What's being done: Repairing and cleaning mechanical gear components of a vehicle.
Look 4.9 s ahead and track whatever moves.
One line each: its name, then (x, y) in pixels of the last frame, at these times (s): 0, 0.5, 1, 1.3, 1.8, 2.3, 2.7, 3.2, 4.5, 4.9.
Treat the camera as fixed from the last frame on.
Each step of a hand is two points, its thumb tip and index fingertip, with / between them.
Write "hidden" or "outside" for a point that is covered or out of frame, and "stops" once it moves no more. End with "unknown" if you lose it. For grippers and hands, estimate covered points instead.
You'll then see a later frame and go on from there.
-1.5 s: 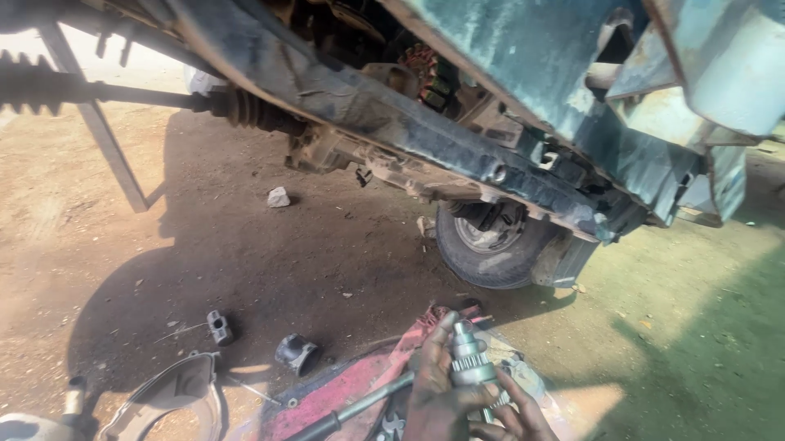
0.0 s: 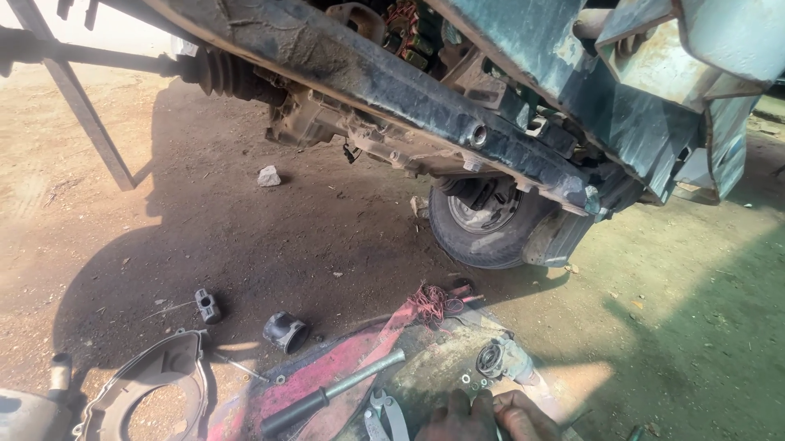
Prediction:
small pinion gear with clutch: hidden (482, 428) (489, 430) (490, 431) (492, 422) (495, 416) (499, 424) (489, 426) (441, 367) (415, 347)
splined shaft with large gear: hidden (513, 428) (518, 424) (517, 426) (523, 427) (527, 426) (527, 432) (518, 436) (460, 413) (441, 393)
small spring with retaining collar: hidden hidden hidden hidden (472, 420) (472, 412) (475, 419) (465, 423) (432, 351) (408, 333)
right hand: (504, 407)/(496, 402) (489, 399)/(497, 402) (503, 403)/(506, 396) (504, 403)/(501, 400) (515, 376)/(504, 372) (527, 393)/(523, 375) (513, 421)/(514, 384) (524, 389)/(510, 397) unknown

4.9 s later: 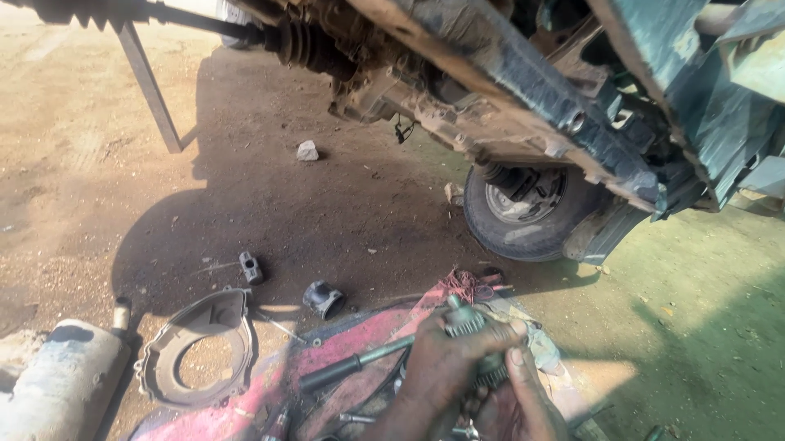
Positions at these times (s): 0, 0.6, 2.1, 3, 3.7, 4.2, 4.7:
small pinion gear with clutch: (465, 326) (381, 297) (383, 299) (410, 300) (412, 286) (413, 278) (431, 308)
splined shaft with large gear: (488, 371) (391, 278) (395, 284) (429, 282) (422, 268) (418, 261) (444, 297)
steel hammer head: (250, 267) (250, 267) (250, 267) (250, 267) (254, 279) (341, 310) (504, 367)
dark metal piston: (323, 299) (323, 299) (323, 299) (300, 304) (311, 310) (318, 314) (318, 314)
small spring with retaining collar: (459, 312) (388, 285) (390, 290) (421, 290) (418, 276) (416, 268) (439, 302)
left hand: (513, 333)/(495, 332) (422, 317)/(387, 289) (428, 322)/(396, 292) (394, 393)/(387, 366) (171, 359)/(167, 355) (429, 294)/(416, 283) (449, 340)/(441, 301)
right hand: (527, 398)/(495, 368) outside outside (302, 319)/(304, 305) (255, 284)/(264, 276) (382, 305)/(395, 295) (519, 374)/(530, 352)

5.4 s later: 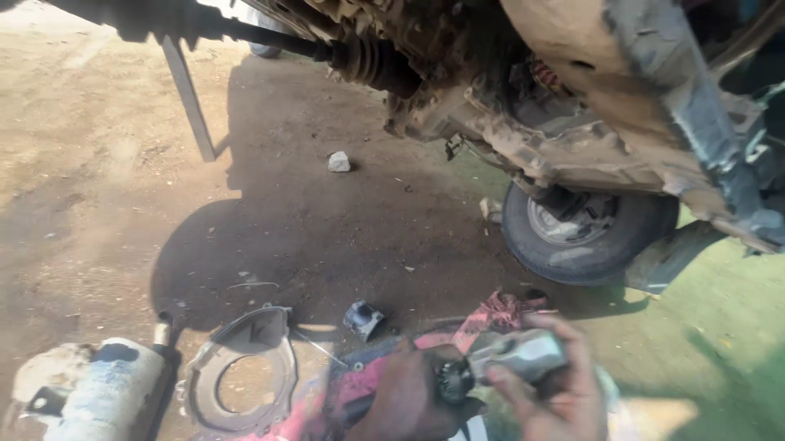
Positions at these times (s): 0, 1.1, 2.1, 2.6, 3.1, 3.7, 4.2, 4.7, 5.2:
small pinion gear with clutch: (450, 380) (467, 367) (473, 328) (464, 320) (465, 328) (469, 328) (472, 339) (466, 329) (448, 309)
steel hammer head: (515, 355) (543, 321) hidden hidden hidden hidden hidden hidden hidden
small spring with retaining collar: (462, 374) (488, 355) (486, 311) (475, 303) (478, 312) (485, 315) (489, 330) hidden hidden
silver locking pliers: (469, 420) (469, 420) (469, 420) (438, 440) hidden hidden hidden hidden hidden
left hand: (472, 400)/(459, 367) (506, 402)/(490, 360) (523, 356)/(501, 333) (512, 345)/(490, 324) (508, 349)/(491, 320) (493, 358)/(485, 318) (476, 372)/(476, 303) (486, 361)/(488, 304) (500, 329)/(483, 307)
right hand: (495, 362)/(539, 306) (513, 339)/(536, 273) unknown

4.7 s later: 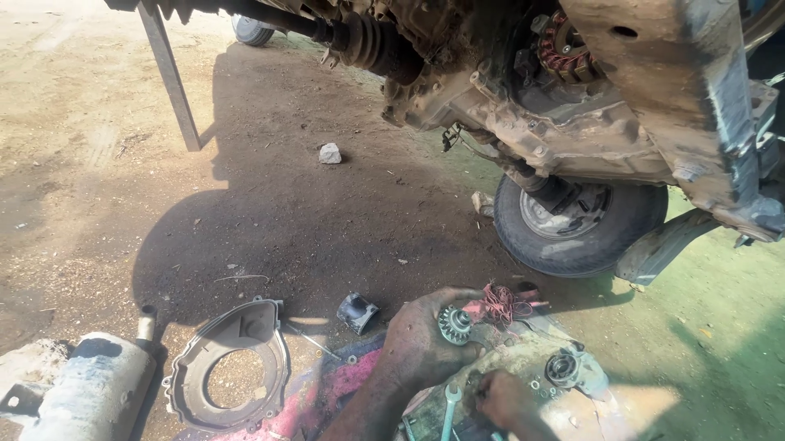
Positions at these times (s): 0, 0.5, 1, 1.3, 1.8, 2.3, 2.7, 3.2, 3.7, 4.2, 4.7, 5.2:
small pinion gear with clutch: (455, 325) (438, 305) (411, 289) (405, 293) (427, 310) (428, 323) (430, 303) (432, 302) (438, 308) (449, 318) (473, 346) (481, 362)
splined shaft with large gear: hidden (447, 351) (452, 361) (471, 360) (472, 362) (482, 360) (482, 360) (478, 363) (481, 362) (498, 360) (523, 369) (502, 371)
left hand: (475, 356)/(476, 300) (490, 323)/(471, 303) (426, 252)/(430, 269) (385, 262)/(416, 276) (411, 263)/(443, 288) (440, 276)/(454, 304) (414, 286)/(436, 293) (415, 283)/(432, 295) (425, 290)/(440, 303) (466, 306)/(443, 311) (479, 359)/(470, 326) (482, 394)/(485, 347)
right hand: (478, 403)/(481, 393) (472, 356)/(459, 345) (442, 385)/(469, 353) (460, 387)/(489, 352) (462, 392)/(491, 354) (474, 388)/(499, 354) (476, 390)/(499, 357) (474, 387)/(495, 359) (475, 387)/(496, 355) (494, 385)/(518, 344) (529, 402)/(540, 354) (500, 397)/(506, 352)

